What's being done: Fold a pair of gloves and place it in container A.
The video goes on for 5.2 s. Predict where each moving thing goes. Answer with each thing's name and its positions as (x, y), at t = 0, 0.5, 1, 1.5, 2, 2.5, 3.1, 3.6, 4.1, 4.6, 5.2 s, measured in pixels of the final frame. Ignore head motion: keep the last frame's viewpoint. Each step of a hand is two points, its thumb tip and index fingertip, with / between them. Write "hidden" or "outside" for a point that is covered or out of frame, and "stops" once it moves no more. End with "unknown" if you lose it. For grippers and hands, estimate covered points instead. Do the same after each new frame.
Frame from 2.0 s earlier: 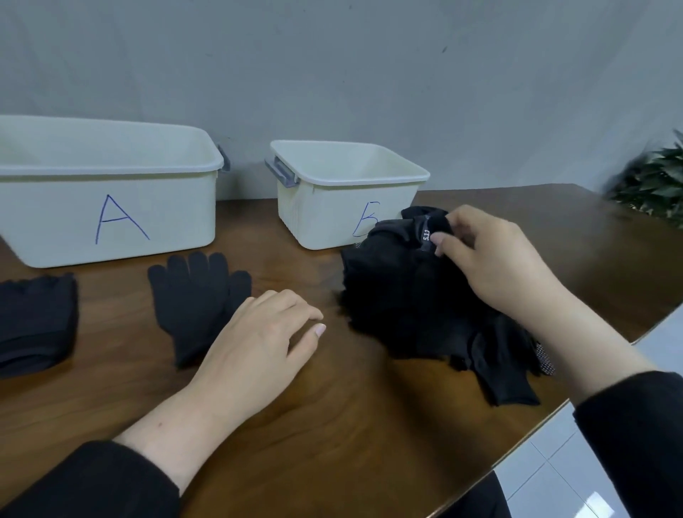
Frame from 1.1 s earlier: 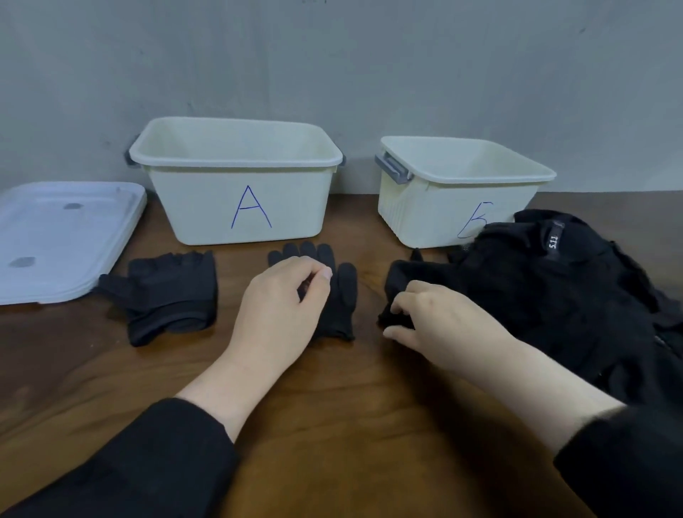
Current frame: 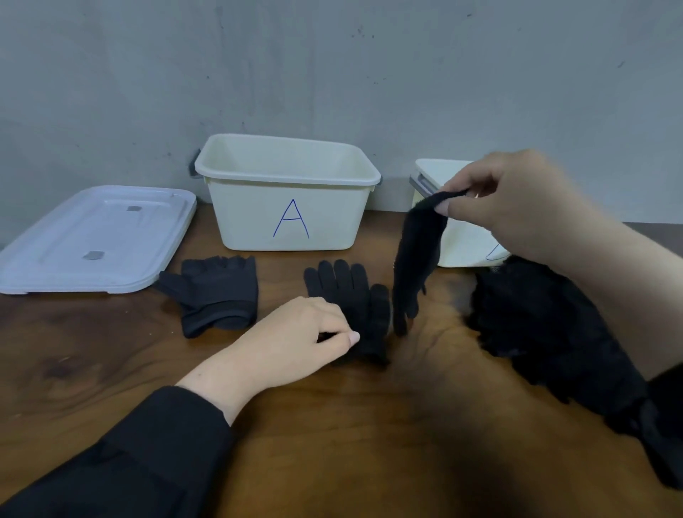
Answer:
black knit glove with white grip dots: (417, 254) (366, 229) (348, 307) (354, 312) (355, 315) (358, 312) (351, 305) (351, 302) (348, 298) stops
black knit glove: (352, 302) (352, 302) hidden hidden hidden hidden hidden (361, 334) (353, 314) (349, 322) (344, 314)
left hand: (356, 332)/(347, 352) (297, 254)/(295, 290) (320, 275)/(310, 301) (333, 292)/(334, 274) (337, 279)/(342, 269) (359, 309)/(354, 301) (358, 362)/(355, 344) (351, 334)/(352, 338) (340, 323)/(345, 289) (331, 325)/(339, 316) (335, 335)/(335, 303)
right hand: (437, 202)/(441, 199) (393, 175)/(393, 178) (360, 354)/(353, 343) (370, 285)/(361, 269) (366, 281)/(354, 272) (377, 313)/(375, 304) (371, 356)/(367, 347) (368, 357)/(359, 327) (362, 317)/(366, 294) (360, 319)/(357, 324) (366, 319)/(356, 306)

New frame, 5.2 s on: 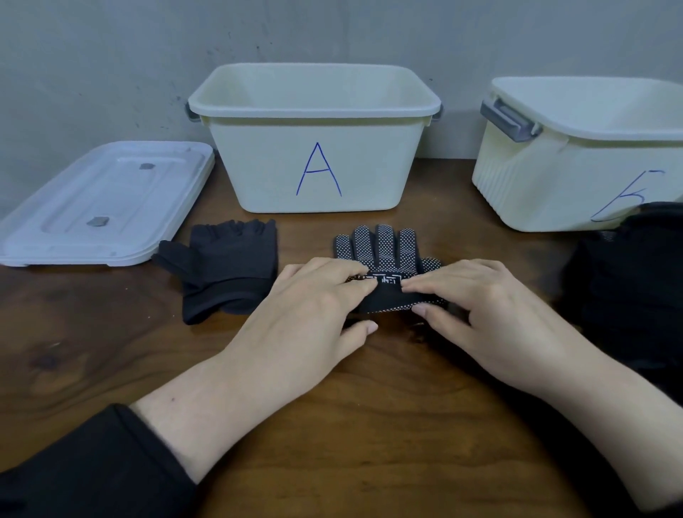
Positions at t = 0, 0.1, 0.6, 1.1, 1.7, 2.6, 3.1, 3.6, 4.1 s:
black knit glove with white grip dots: (386, 271) (387, 272) (394, 278) (384, 276) (393, 272) (399, 300) (404, 306) (394, 304) (372, 8)
black knit glove: (384, 299) (387, 301) (393, 279) (384, 281) (392, 278) (399, 300) (407, 306) (401, 306) (407, 52)
left hand: (372, 326)/(373, 282) (369, 322)/(374, 291) (374, 289)/(379, 262) (356, 276)/(366, 254) (378, 301)/(382, 254) (373, 284)/(380, 269) (374, 281)/(389, 262) (264, 178)/(273, 199) (202, 84)/(228, 102)
right hand: (414, 306)/(401, 287) (416, 307)/(400, 292) (414, 292)/(412, 270) (414, 284)/(400, 286) (411, 300)/(400, 267) (422, 289)/(406, 286) (392, 287)/(382, 274) (384, 294)/(367, 284) (400, 59)/(394, 62)

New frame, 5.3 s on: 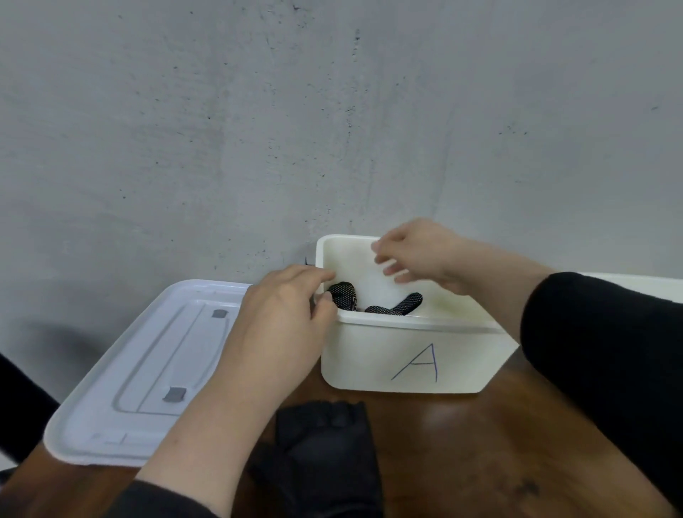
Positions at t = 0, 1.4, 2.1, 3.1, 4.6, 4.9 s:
black knit glove: hidden outside outside (521, 490) (481, 515) (481, 515)
left hand: (322, 291)/(334, 268) outside/(655, 492) outside (443, 505)/(463, 478) outside outside
right hand: (374, 244)/(377, 257) outside outside outside outside outside

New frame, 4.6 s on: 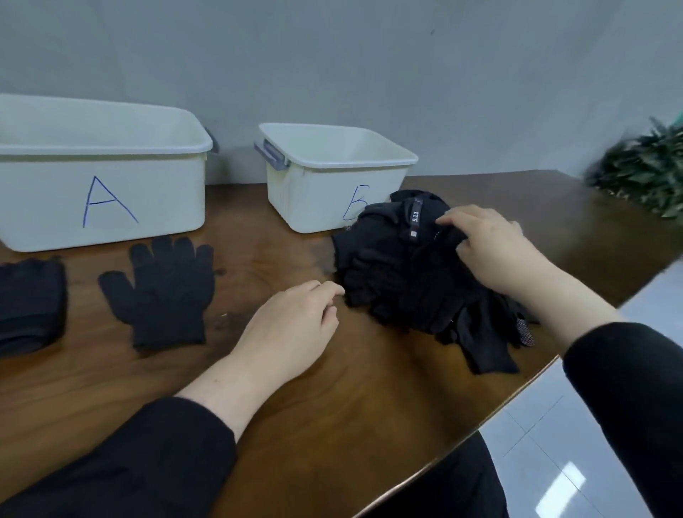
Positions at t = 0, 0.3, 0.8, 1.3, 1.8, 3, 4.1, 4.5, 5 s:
black knit glove: (165, 294) (165, 294) (165, 294) (165, 294) (165, 294) hidden (175, 302) stops
black knit glove with white grip dots: (438, 272) (441, 267) (370, 292) (268, 274) (201, 237) (160, 286) (161, 276) stops
left hand: (332, 299)/(344, 283) (324, 298)/(336, 279) (338, 282)/(319, 230) (229, 248)/(251, 262) outside/(16, 234) (146, 325)/(153, 315) (153, 303)/(158, 287) (153, 308)/(152, 268) (142, 311)/(161, 276)
right hand: (469, 244)/(439, 223) (457, 240)/(456, 238) (344, 237)/(355, 244) (290, 212)/(301, 225) (196, 174)/(192, 185) (186, 347)/(179, 329) (180, 297)/(190, 307) (184, 292)/(184, 274) (188, 319)/(175, 284)

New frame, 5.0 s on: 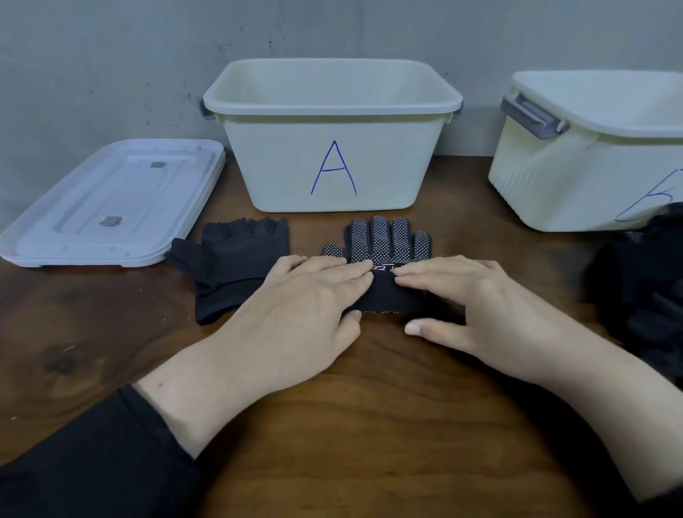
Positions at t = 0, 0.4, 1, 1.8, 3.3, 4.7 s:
black knit glove: (386, 294) (385, 290) (388, 272) (392, 269) (411, 284) (419, 229)
black knit glove with white grip dots: (384, 265) (387, 262) (388, 270) (392, 267) (411, 284) (422, 230)
left hand: (363, 305)/(379, 263) (368, 310)/(372, 284) (374, 275)/(376, 242) (381, 286)/(373, 246) (374, 281)/(383, 249) (278, 163)/(286, 162)
right hand: (406, 325)/(390, 275) (409, 296)/(393, 287) (411, 277)/(409, 254) (406, 301)/(390, 254) (432, 260)/(411, 253) (423, 231)/(406, 219)

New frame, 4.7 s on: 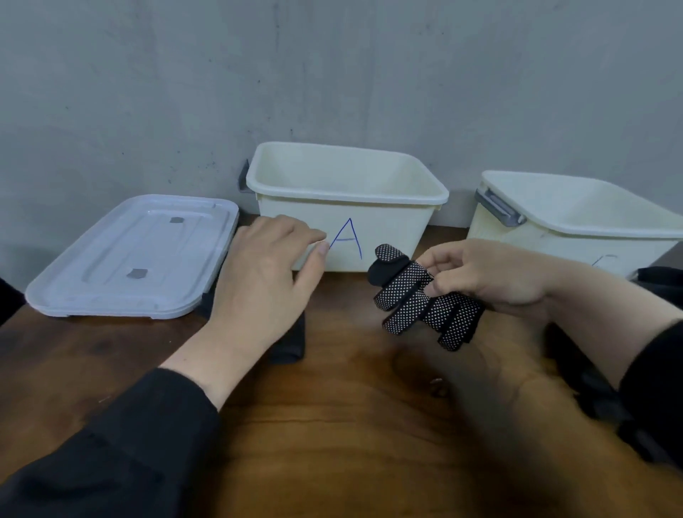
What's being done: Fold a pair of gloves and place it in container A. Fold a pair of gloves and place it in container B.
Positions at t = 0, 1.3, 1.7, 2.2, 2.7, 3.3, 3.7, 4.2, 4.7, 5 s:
black knit glove with white grip dots: (425, 299) (311, 198) (320, 188) stops
black fingerless glove: hidden hidden hidden (676, 312) (676, 312) (676, 312) (662, 318) outside (534, 306) (466, 334)
left hand: (317, 243)/(318, 239) (274, 181)/(286, 191) (283, 166)/(290, 165) (444, 314)/(452, 282) (502, 323)/(503, 294) (541, 348)/(550, 324) (545, 349)/(552, 327) (550, 343)/(555, 320) (513, 310)/(526, 300) (429, 304)/(435, 305)
right hand: (425, 299)/(410, 288) (323, 197)/(331, 205) (370, 85)/(364, 104) (478, 325)/(457, 313) (539, 329)/(517, 308) (653, 311)/(663, 296) (671, 342)/outside outside (637, 294)/(592, 289) (520, 333)/(506, 304)

